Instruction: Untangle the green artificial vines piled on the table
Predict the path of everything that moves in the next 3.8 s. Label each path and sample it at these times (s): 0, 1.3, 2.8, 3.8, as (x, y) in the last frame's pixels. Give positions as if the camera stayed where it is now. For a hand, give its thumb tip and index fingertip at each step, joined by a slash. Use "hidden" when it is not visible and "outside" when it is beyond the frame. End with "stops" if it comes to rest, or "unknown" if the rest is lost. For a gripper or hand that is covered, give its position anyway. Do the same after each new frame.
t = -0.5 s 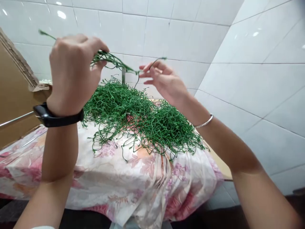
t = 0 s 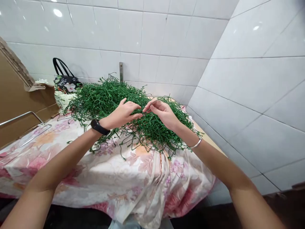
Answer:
tangled bunch of green artificial vines: (122, 130) (110, 131) (107, 130) (107, 131)
left hand: (142, 116)/(141, 110) (142, 126)/(142, 126) (144, 124)/(149, 116) (142, 124)/(142, 122)
right hand: (150, 107)/(147, 108) (148, 125)/(145, 124) (145, 124)/(145, 125) (150, 124)/(155, 128)

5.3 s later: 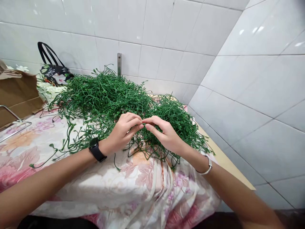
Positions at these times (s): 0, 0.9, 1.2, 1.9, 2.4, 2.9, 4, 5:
tangled bunch of green artificial vines: (98, 132) (98, 135) (99, 136) (90, 130) (96, 128) (98, 132) (99, 134) (102, 134)
left hand: (142, 127)/(143, 127) (143, 133)/(142, 134) (144, 134)/(141, 138) (131, 111)/(128, 120) (134, 113)/(139, 114) (143, 126)/(149, 124) (141, 128)/(141, 127) (144, 130)/(140, 133)
right hand: (147, 126)/(142, 124) (145, 134)/(144, 135) (145, 133)/(152, 139) (152, 120)/(157, 128) (161, 113)/(156, 109) (144, 129)/(144, 128) (148, 126)/(147, 123) (147, 129)/(144, 129)

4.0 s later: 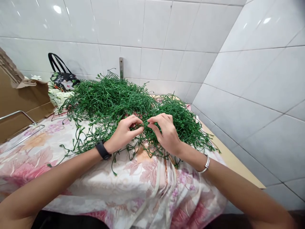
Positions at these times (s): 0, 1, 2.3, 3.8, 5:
left hand: (143, 127)/(143, 126) (146, 129)/(143, 132) (143, 134)/(139, 140) (145, 127)/(145, 124) (142, 130)/(137, 136)
right hand: (150, 125)/(149, 122) (149, 128)/(146, 128) (150, 134)/(158, 140) (147, 127)/(146, 127) (148, 124)/(149, 128)

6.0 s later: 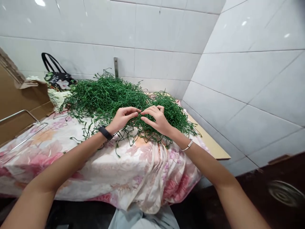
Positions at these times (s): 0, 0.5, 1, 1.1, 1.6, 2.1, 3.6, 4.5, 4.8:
tangled bunch of green artificial vines: (112, 130) (115, 128) (112, 127) (113, 128) (120, 131) (118, 126) (120, 132) stops
left hand: (140, 114)/(141, 112) (144, 120)/(142, 120) (141, 118)/(139, 122) (142, 119)/(139, 123) (142, 121)/(136, 126) (132, 105)/(134, 104) (143, 118)/(141, 121) stops
right hand: (143, 117)/(142, 115) (144, 119)/(145, 121) (143, 118)/(142, 117) (144, 119)/(143, 120) (146, 121)/(148, 123) (172, 95)/(170, 91) (146, 121)/(148, 121) (144, 120)/(142, 117) (143, 122)/(142, 123)

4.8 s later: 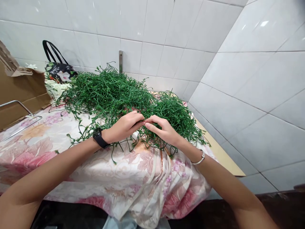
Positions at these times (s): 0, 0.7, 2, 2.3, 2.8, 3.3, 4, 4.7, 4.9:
tangled bunch of green artificial vines: (117, 137) (116, 137) (115, 130) (118, 132) (120, 135) (118, 134) (118, 131) (122, 135) (123, 135)
left hand: (145, 123)/(142, 125) (143, 127)/(140, 128) (136, 104)/(140, 110) (140, 111)/(145, 112) (144, 120)/(151, 116) (140, 121)/(142, 112) (137, 106)/(139, 113) (145, 122)/(148, 118) (145, 128)/(149, 118)
right hand: (146, 125)/(144, 126) (145, 127)/(144, 127) (166, 104)/(166, 96) (145, 126)/(142, 122) (142, 132)/(142, 132) (163, 110)/(161, 110) (158, 115)/(155, 110) (145, 127)/(148, 124) (148, 124)/(148, 122)

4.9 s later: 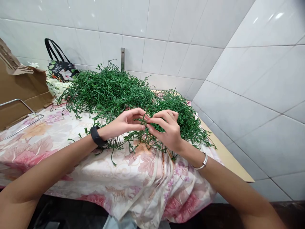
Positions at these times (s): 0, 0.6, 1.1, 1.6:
left hand: (146, 128)/(150, 118) (147, 128)/(147, 125) (145, 124)/(145, 123) (146, 124)/(146, 122)

